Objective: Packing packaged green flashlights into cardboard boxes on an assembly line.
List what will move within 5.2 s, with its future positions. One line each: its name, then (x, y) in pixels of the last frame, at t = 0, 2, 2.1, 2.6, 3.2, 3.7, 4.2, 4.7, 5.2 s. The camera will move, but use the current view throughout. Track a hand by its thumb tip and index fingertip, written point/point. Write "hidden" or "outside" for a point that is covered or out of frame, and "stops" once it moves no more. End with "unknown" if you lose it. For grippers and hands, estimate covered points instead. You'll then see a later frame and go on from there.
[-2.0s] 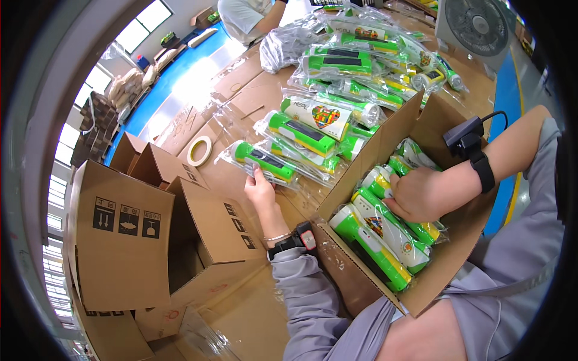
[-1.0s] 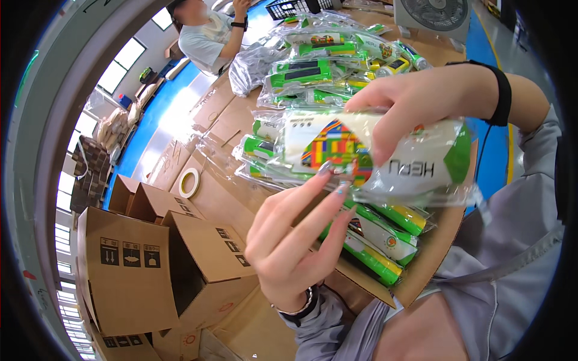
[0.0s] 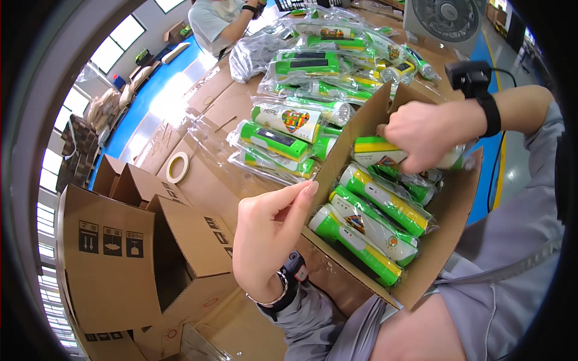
bagged green flashlight with printed card: (406, 152) (400, 179) stops
bagged green flashlight with printed card: (274, 142) (195, 183) (195, 189) (197, 203) (233, 228) (267, 223) (385, 222) (450, 125) (413, 154)
left hand: (309, 188)/(305, 184) (163, 212)/(157, 199) (159, 222)/(152, 207) (163, 264)/(133, 228) (271, 257)/(165, 230) (259, 266)/(166, 219) (358, 281)/(251, 210) (219, 190)/(172, 168) (281, 156)/(270, 142)
right hand: (410, 161)/(405, 135) (344, 164)/(363, 135) (321, 166)/(326, 128) (264, 216)/(217, 156) (297, 175)/(240, 179) (321, 237)/(257, 203) (387, 249)/(348, 227) (436, 152)/(422, 120) (394, 158)/(393, 142)

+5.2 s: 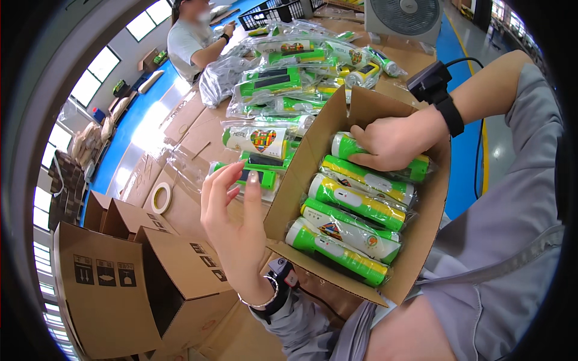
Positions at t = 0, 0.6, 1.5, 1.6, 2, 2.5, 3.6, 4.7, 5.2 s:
bagged green flashlight with printed card: (244, 177) (244, 177) (194, 172) (174, 170) (162, 186) (198, 235) (187, 232) (179, 180) (201, 167)
left hand: (249, 179)/(238, 167) (246, 185)/(222, 198) (193, 193)/(198, 198) (181, 197)/(187, 202) (189, 230)/(135, 216) (216, 267)/(134, 247) (235, 246)/(139, 263) (187, 249)/(137, 227) (227, 298)/(170, 218)
right hand: (365, 163)/(363, 147) (389, 170)/(363, 140) (343, 162)/(323, 133) (279, 166)/(255, 125) (217, 190)/(174, 155) (257, 201)/(194, 200) (218, 175)/(176, 187) (247, 232)/(220, 198) (215, 182)/(207, 185)

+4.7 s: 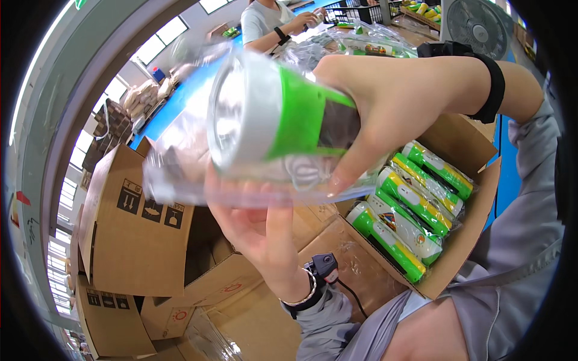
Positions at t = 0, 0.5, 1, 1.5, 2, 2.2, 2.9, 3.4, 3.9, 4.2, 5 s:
bagged green flashlight with printed card: (294, 122) (311, 117) (258, 151) (247, 123) (487, 108) (471, 132) (447, 148) (448, 150) (441, 147) (438, 151) (443, 154)
left hand: (266, 194)/(212, 164) (307, 244)/(267, 157) (326, 179)/(288, 156) (360, 180)/(297, 151) (371, 189)/(338, 150) (362, 191)/(344, 165) (356, 192)/(351, 169) (353, 196)/(349, 174) (355, 194)/(350, 170) (359, 197)/(352, 173) (363, 200)/(357, 177)
right hand: (342, 185)/(319, 152) (314, 138)/(309, 137) (280, 150)/(248, 161) (256, 201)/(244, 124) (445, 114)/(463, 132) (438, 146)/(457, 142) (423, 148)/(429, 135) (443, 157)/(461, 143) (461, 168)/(464, 159) (457, 170)/(461, 153) (467, 184)/(467, 161)

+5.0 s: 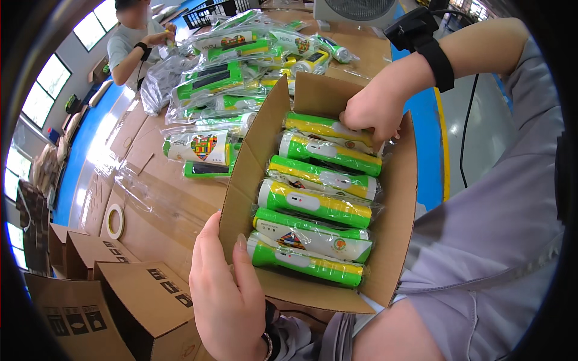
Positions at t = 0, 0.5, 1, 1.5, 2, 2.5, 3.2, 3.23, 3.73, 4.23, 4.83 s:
bagged green flashlight with printed card: (334, 131) (329, 128) (337, 128) (332, 128) (333, 131) (330, 132) (332, 131) (331, 131) (309, 127) stops
left hand: (240, 245)/(223, 219) (226, 241)/(215, 218) (228, 248)/(216, 222) (230, 246)/(221, 221) (236, 252)/(221, 224) (234, 246)/(223, 221) (236, 245)/(221, 217) (234, 245)/(219, 217) (211, 259)/(210, 243) (201, 265)/(202, 250) (201, 266)/(171, 227)
right hand: (376, 153)/(368, 126) (364, 148)/(363, 128) (397, 100)/(407, 105) (386, 139)/(372, 124) (377, 147)/(369, 136) (373, 144)/(365, 137) (375, 156)/(296, 149) (375, 156)/(295, 149) (358, 244)/(270, 240) (355, 252)/(262, 246) (338, 255)/(276, 239)

